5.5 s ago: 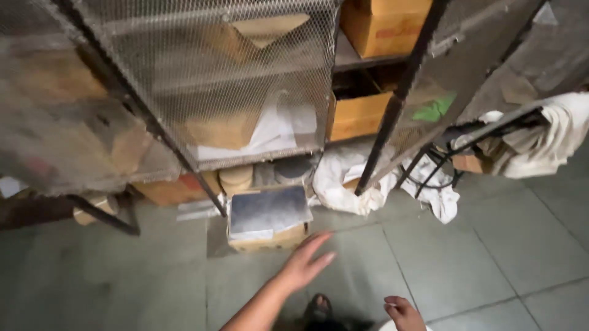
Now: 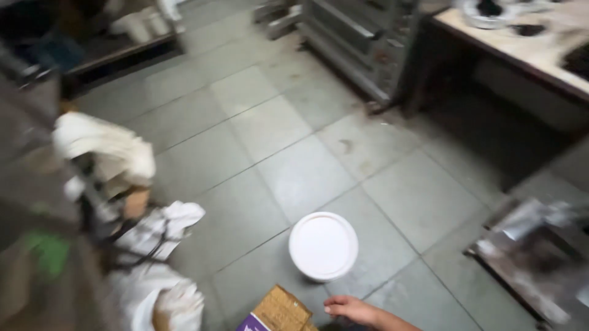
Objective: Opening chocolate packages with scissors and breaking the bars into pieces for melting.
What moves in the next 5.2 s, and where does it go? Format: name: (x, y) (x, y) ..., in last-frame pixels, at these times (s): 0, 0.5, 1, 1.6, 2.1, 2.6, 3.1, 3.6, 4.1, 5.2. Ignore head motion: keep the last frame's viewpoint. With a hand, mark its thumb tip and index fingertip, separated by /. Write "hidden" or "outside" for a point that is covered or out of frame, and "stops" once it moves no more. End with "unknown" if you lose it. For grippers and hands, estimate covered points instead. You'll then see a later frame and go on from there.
gold and purple Velvexa chocolate package: hidden (384, 209) (458, 144) (501, 83) (517, 69) (519, 54) (507, 49) (507, 49) (507, 49) (492, 58)
gold and purple Velvexa chocolate package: hidden hidden (402, 143) (498, 44) (535, 41) stops
black-handled scissors: hidden outside outside outside outside (556, 3) outside (529, 20) (548, 8) (516, 59)
right hand: (329, 311)/(327, 309) (411, 207)/(400, 209) (483, 143)/(478, 147) (521, 88)/(521, 93) (519, 80)/(527, 86) (503, 66)/(501, 74) (514, 49)/(508, 53) (516, 27)/(507, 32) (530, 22)/(526, 34) (515, 71)/(511, 87)

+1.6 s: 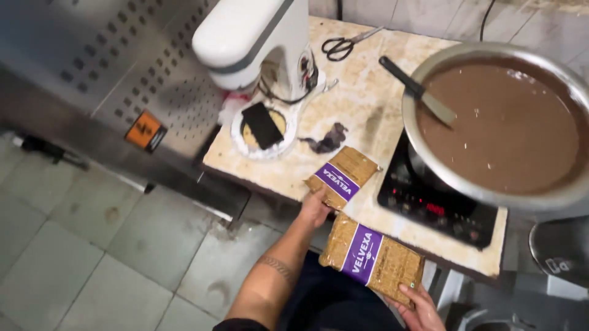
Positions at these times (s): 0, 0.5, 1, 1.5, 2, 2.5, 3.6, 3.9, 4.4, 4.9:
gold and purple Velvexa chocolate package: (373, 259) (375, 197) (370, 177) (352, 169) (352, 169) (352, 169) (341, 186) stops
gold and purple Velvexa chocolate package: (342, 177) (380, 156) stops
black-handled scissors: (348, 43) (348, 43) (373, 68) (348, 76) (377, 203) (407, 225) (388, 264) (373, 257) (369, 249) (357, 246)
left hand: (319, 184)/(323, 178) (372, 71)/(370, 74) (376, 75)/(373, 73) (340, 80)/(338, 90) (344, 205)/(348, 220) (352, 205)/(362, 217) (325, 223)/(328, 229) (320, 228)/(325, 228) (329, 229)/(334, 233) (328, 230)/(332, 235)
right hand: (404, 286)/(402, 272) (385, 226)/(394, 216) (362, 215)/(362, 216) (370, 213)/(364, 212) (369, 236)/(358, 230) (392, 254)/(387, 243) (390, 280)/(391, 286) (375, 270)/(379, 277) (372, 263)/(374, 265) (362, 264)/(370, 264)

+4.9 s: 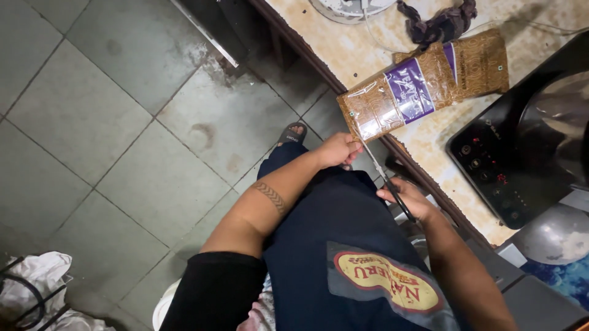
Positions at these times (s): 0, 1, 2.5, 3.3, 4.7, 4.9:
gold and purple Velvexa chocolate package: (398, 96) (409, 96) (410, 105) (371, 127) (359, 150) (333, 158)
black-handled scissors: (384, 175) (374, 154) (494, 44) stops
left hand: (360, 144)/(362, 150) (356, 151)/(357, 151) (377, 130)/(378, 129) (343, 92)/(365, 104) (340, 133)/(346, 120) (310, 132)/(327, 133)
right hand: (378, 194)/(384, 195) (367, 154)/(368, 167) (388, 140)/(401, 96) (427, 164)/(426, 140) (435, 153)/(427, 135) (466, 88)/(459, 83)

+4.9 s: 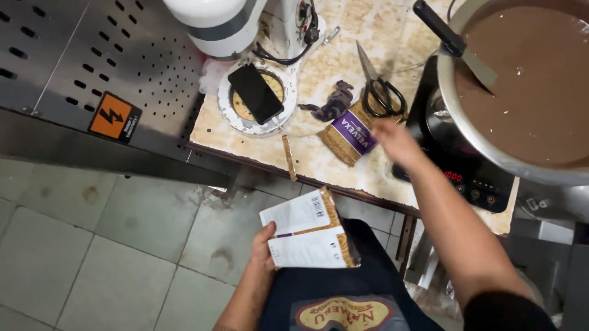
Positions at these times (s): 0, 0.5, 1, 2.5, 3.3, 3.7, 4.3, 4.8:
gold and purple Velvexa chocolate package: (308, 233) (292, 215) (313, 196) (305, 128) (330, 145) (351, 161) (361, 183) (341, 190)
black-handled scissors: (378, 85) (385, 100) (388, 166) (385, 259) (388, 257) (391, 243) (400, 234) (430, 246)
left hand: (272, 226)/(291, 216) (242, 209)/(261, 197) (256, 157)/(285, 157) (252, 130)/(313, 86) (283, 150)/(346, 104) (314, 167)/(358, 143) (328, 193)/(368, 179) (321, 208)/(355, 165)
right hand: (372, 132)/(368, 129) (384, 125)/(389, 128) (356, 202)/(346, 184) (397, 300)/(377, 265) (396, 288)/(376, 272) (399, 276)/(380, 269) (414, 261)/(392, 263) (453, 270)/(436, 281)

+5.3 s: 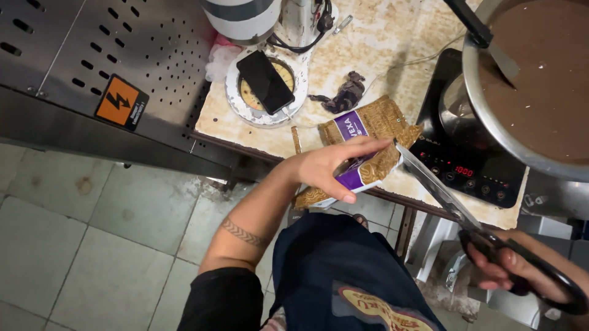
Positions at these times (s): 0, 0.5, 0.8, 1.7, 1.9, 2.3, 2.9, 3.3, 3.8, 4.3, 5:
gold and purple Velvexa chocolate package: (357, 172) (348, 184) (333, 184) (321, 181) (320, 178) (334, 182) (341, 180) (345, 184) (350, 186) (351, 177) (357, 185)
black-handled scissors: (474, 228) (486, 233) (477, 217) (401, 142) (427, 212) (431, 222) (450, 238) (449, 242) (429, 232) (446, 250) (427, 234)
left hand: (350, 204)/(387, 139) (342, 217)/(378, 158) (321, 192)/(352, 166) (307, 173)/(312, 161) (309, 172)/(312, 159) (326, 182)/(327, 169) (327, 182)/(333, 164) (335, 186)/(345, 168) (347, 189)/(352, 173) (339, 178)/(343, 162) (352, 189)/(356, 166)
right hand: (508, 252)/(484, 259) (495, 248)/(509, 260) (483, 236)/(493, 248) (403, 155)/(397, 163) (458, 228)/(418, 211) (464, 258)/(426, 230) (475, 274)/(444, 249) (462, 249)/(436, 248) (453, 264)/(426, 250) (487, 287)/(438, 254) (447, 270)/(413, 240)

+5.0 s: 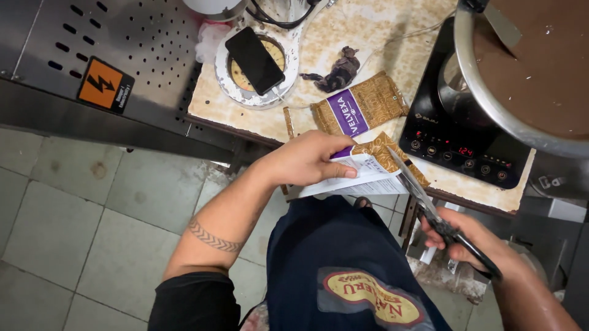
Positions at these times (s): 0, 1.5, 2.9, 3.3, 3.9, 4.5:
gold and purple Velvexa chocolate package: (361, 171) (321, 166) (335, 149) (339, 144) (346, 139) (345, 135)
black-handled scissors: (437, 219) hidden hidden hidden (451, 158) (449, 163)
left hand: (355, 176)/(359, 152) (321, 173)/(337, 158) (335, 154)/(353, 139) (348, 149)/(373, 131) (352, 139)/(372, 124) (346, 128)/(365, 111)

